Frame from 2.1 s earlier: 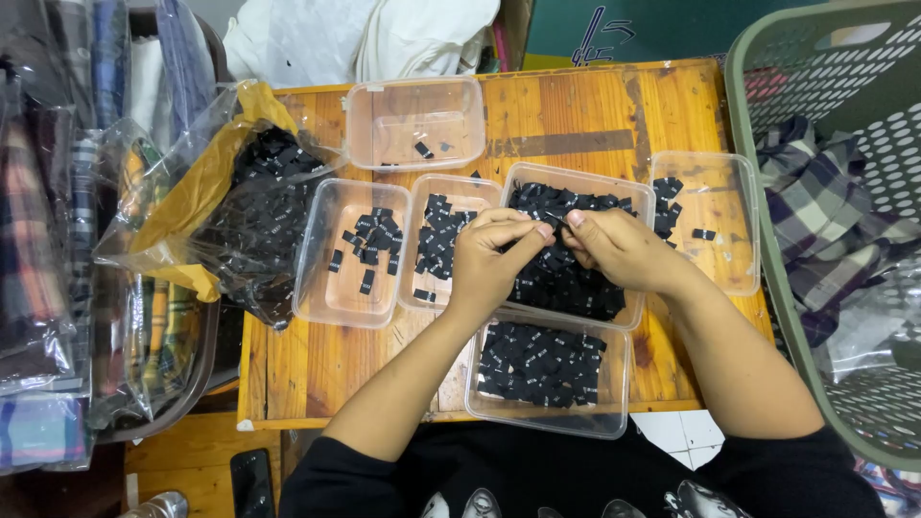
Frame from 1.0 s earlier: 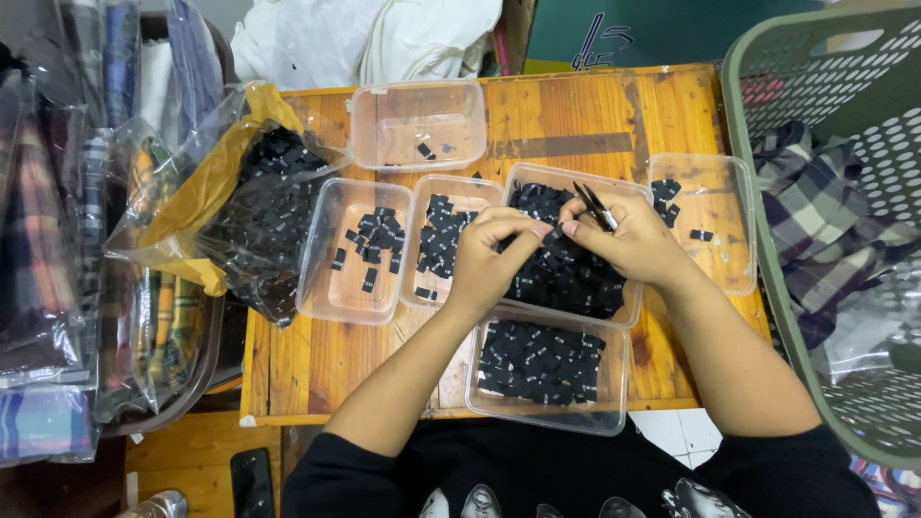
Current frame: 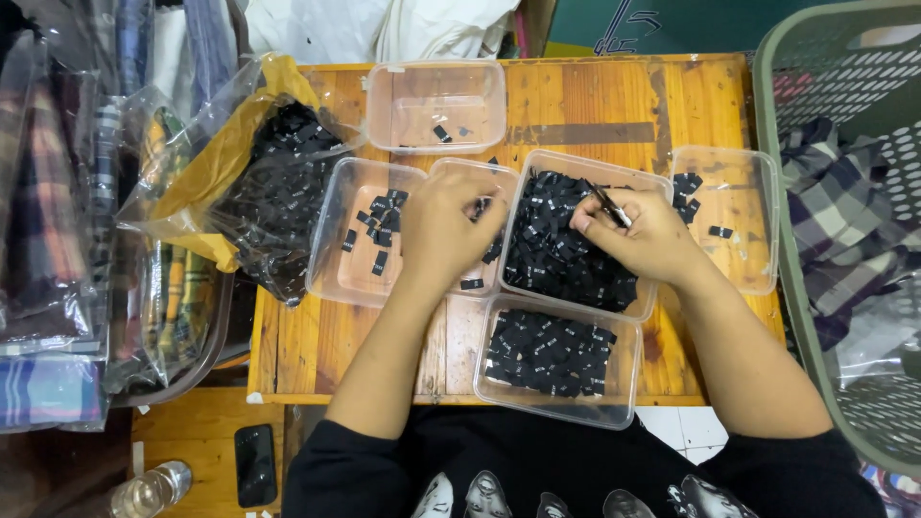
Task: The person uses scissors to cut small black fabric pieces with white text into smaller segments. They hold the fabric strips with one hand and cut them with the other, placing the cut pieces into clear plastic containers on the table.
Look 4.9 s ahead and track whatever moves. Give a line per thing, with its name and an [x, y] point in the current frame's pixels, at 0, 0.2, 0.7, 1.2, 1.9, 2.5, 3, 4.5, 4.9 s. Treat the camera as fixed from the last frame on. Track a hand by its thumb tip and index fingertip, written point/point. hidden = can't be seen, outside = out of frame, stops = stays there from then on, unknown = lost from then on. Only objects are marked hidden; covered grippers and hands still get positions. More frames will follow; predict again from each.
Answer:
black thread snips: [609, 206] [608, 208] [608, 203] [613, 203] [614, 186] [586, 211] [582, 209] [582, 209] [591, 204]
small black fabric label: hidden hidden [559, 218] [552, 200] [574, 221] [574, 212] stops
left hand: [499, 202]/[498, 200] [550, 232]/[541, 218] [548, 216]/[544, 219] [547, 206]/[552, 206] [567, 225]/[569, 219] [568, 215]/[564, 204] stops
right hand: [573, 220]/[573, 220] [571, 224]/[570, 221] [580, 220]/[572, 213] [577, 221]/[576, 216] [620, 190]/[603, 218] [593, 198]/[600, 253] [592, 198]/[598, 253] [592, 201]/[601, 253] [598, 193]/[602, 246]

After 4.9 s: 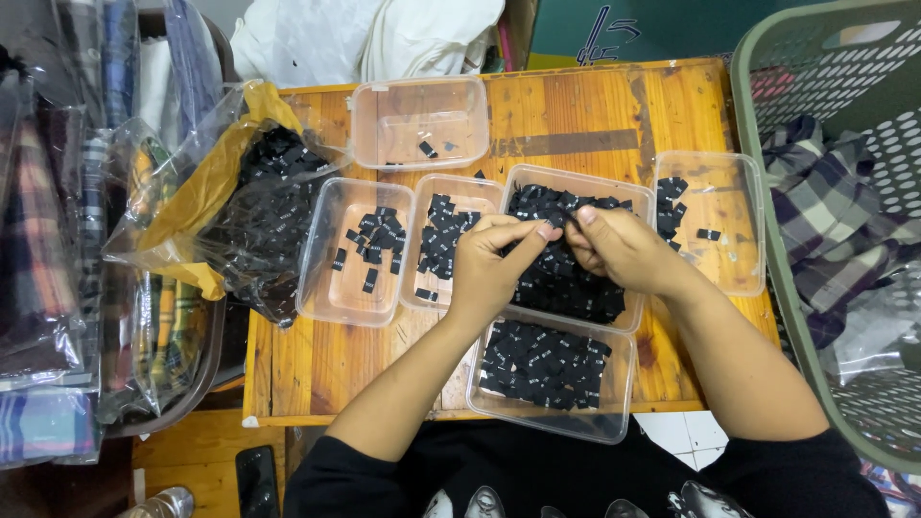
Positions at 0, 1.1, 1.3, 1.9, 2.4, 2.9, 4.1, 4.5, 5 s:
black thread snips: [573, 216] [591, 228] [596, 214] [599, 207] [598, 211] [568, 220] [561, 225] stops
left hand: [550, 232]/[549, 218] [549, 238]/[545, 228] [553, 247]/[549, 236] [552, 248]/[549, 243] [553, 247]/[550, 241] [547, 232]/[544, 225] stops
right hand: [578, 205]/[586, 256] [557, 252]/[557, 243] [556, 235]/[555, 222] [561, 217]/[562, 222] [560, 233]/[561, 223] [576, 211]/[564, 257] [568, 212]/[583, 263] stops

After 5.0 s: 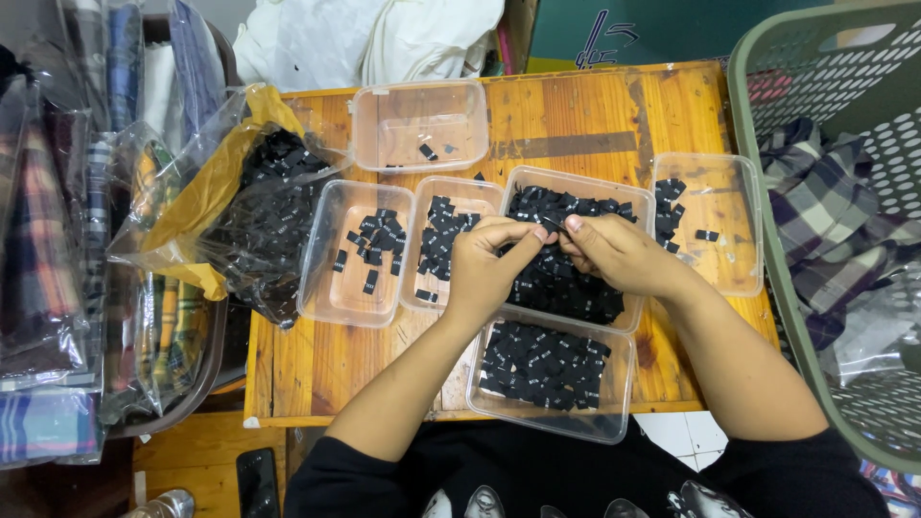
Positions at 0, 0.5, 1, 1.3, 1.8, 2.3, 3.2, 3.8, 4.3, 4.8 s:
black thread snips: [558, 226] [559, 226] [560, 226] [560, 226] [560, 225] [559, 226] [592, 218] [593, 221] [575, 222] [575, 223]
small black fabric label: [550, 230] [549, 230] [550, 230] [550, 230] [550, 231] [552, 233] [420, 188] [382, 218] hidden hidden
left hand: [543, 234]/[541, 223] [543, 234]/[541, 223] [543, 234]/[541, 222] [544, 233]/[542, 222] [543, 236]/[542, 225] [548, 237]/[544, 226] [416, 196]/[418, 186] [379, 218]/[338, 250] [494, 232]/[485, 231] [528, 270]/[524, 261]
right hand: [565, 213]/[584, 266] [566, 213]/[586, 266] [567, 215]/[590, 266] [567, 215]/[591, 266] [567, 214]/[591, 266] [566, 215]/[589, 266] [604, 201]/[606, 248] [602, 215]/[616, 251] [580, 218]/[592, 254] [583, 212]/[576, 241]

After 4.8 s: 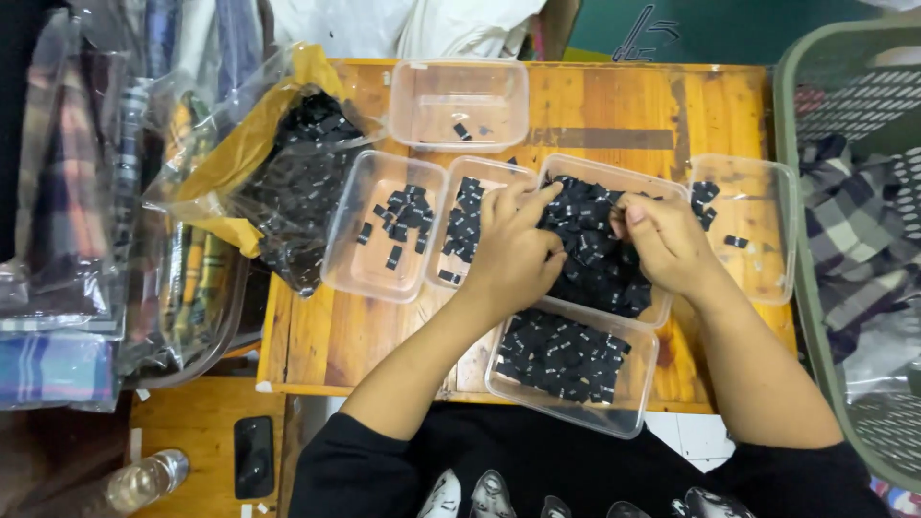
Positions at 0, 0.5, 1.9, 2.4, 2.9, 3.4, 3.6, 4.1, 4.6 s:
black thread snips: [619, 213] [636, 211] [655, 199] [666, 181] [645, 203] [645, 204] [639, 208] [637, 206] [604, 223]
small black fabric label: hidden [588, 222] [616, 216] [592, 234] [592, 241] [595, 221] [595, 231] [586, 234] [583, 226]
left hand: [562, 257]/[558, 248] [580, 232]/[578, 233] [606, 261]/[595, 212] [581, 239]/[587, 228] [581, 246]/[587, 220] [591, 231]/[594, 218] [588, 237]/[591, 230] [580, 236]/[585, 232] [577, 230]/[582, 225]
right hand: [630, 202]/[616, 232] [601, 232]/[598, 214] [625, 204]/[621, 209] [638, 196]/[635, 191] [606, 225]/[607, 214] [604, 219]/[607, 213] [601, 224]/[603, 218] [595, 215]/[598, 222] [612, 208]/[618, 260]

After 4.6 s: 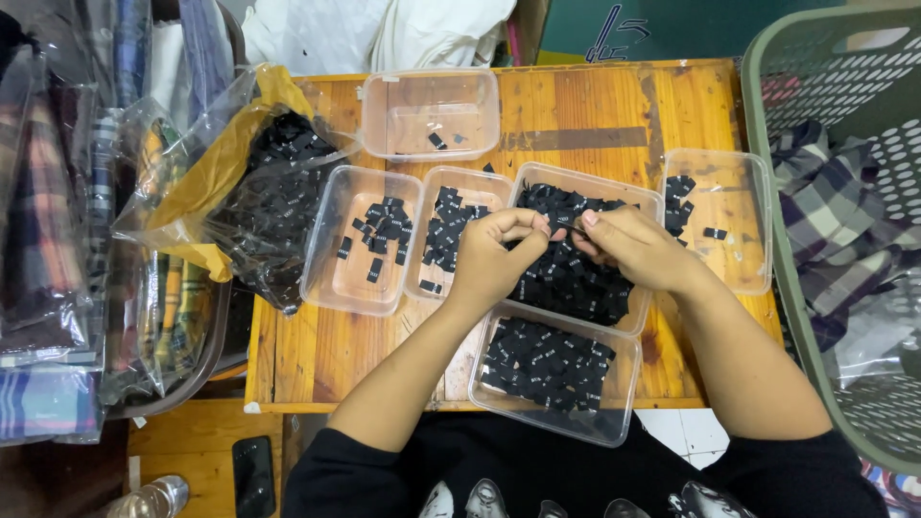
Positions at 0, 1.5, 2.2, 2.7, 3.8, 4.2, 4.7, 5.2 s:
left hand: [549, 234]/[553, 228] [555, 236]/[555, 232] [555, 235]/[556, 232] [553, 238]/[557, 233] [545, 228]/[548, 221] [368, 209]/[373, 213] [442, 192]/[438, 193] [531, 272]/[526, 248]
right hand: [582, 210]/[593, 260] [578, 211]/[604, 262] stops

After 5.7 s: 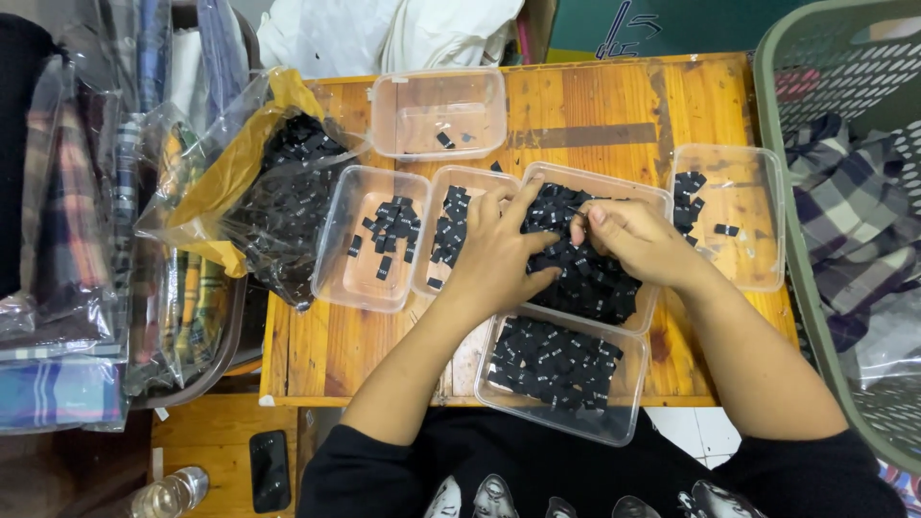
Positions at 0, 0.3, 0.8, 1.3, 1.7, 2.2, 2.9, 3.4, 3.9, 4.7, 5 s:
black thread snips: [584, 216] [586, 218] [603, 215] [619, 198] [627, 192] [619, 199] [626, 191] stops
left hand: [552, 274]/[551, 240] [542, 266]/[544, 259] [556, 240]/[555, 234] [556, 244]/[561, 243] [568, 239]/[563, 235] [567, 238]/[565, 233] [570, 236]/[565, 226] [556, 227]/[557, 231] [566, 239]/[564, 232] stops
right hand: [590, 203]/[583, 246] [589, 200]/[587, 249] [563, 241]/[562, 226] [577, 212]/[577, 212] [579, 206]/[584, 197] [579, 220]/[582, 212] [579, 208]/[581, 202] stops

